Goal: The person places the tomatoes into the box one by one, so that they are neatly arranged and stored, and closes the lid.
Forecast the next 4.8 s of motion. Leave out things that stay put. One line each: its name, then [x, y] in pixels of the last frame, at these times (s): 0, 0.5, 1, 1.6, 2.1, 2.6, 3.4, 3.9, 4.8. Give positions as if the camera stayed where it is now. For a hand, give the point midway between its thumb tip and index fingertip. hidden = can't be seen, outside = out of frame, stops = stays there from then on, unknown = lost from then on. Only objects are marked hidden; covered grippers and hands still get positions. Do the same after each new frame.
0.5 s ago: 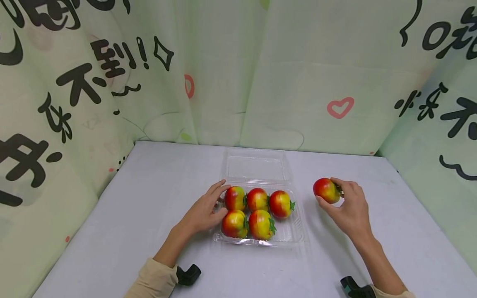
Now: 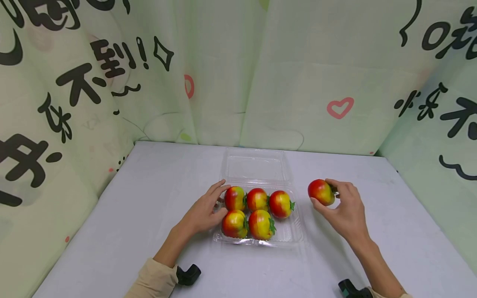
red and yellow tomato: [321, 193] [316, 196] [307, 202] [302, 208] [293, 214] [291, 218] [286, 225] stops
right hand: [324, 191] [319, 193] [311, 199] [306, 205] [298, 211] [296, 216] [289, 221] [291, 223] [299, 189]

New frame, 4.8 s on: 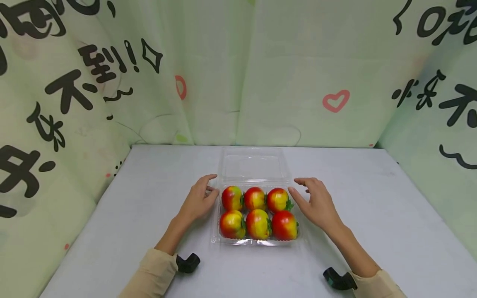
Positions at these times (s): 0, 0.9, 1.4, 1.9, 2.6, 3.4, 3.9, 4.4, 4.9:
red and yellow tomato: [285, 225] [285, 225] [285, 225] [285, 225] [283, 221] [285, 214] [284, 210] stops
clear plastic clamshell box: [256, 209] [256, 209] [257, 209] [257, 208] [257, 203] [259, 198] stops
left hand: [224, 182] [226, 173] [226, 172] [228, 170] [228, 162] [229, 158] [229, 162] [222, 163] [222, 167]
right hand: [297, 186] [294, 172] [291, 169] [294, 166] [299, 158] [304, 159] [304, 164] [305, 169] [312, 171]

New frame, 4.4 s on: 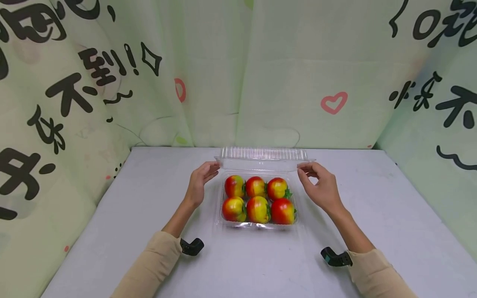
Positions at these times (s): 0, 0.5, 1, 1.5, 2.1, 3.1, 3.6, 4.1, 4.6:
left hand: [222, 165] [222, 169] [224, 172] [225, 180] [223, 196] [228, 211] [227, 220] stops
right hand: [304, 170] [310, 172] [317, 181] [315, 190] [309, 202] [305, 212] [302, 223] stops

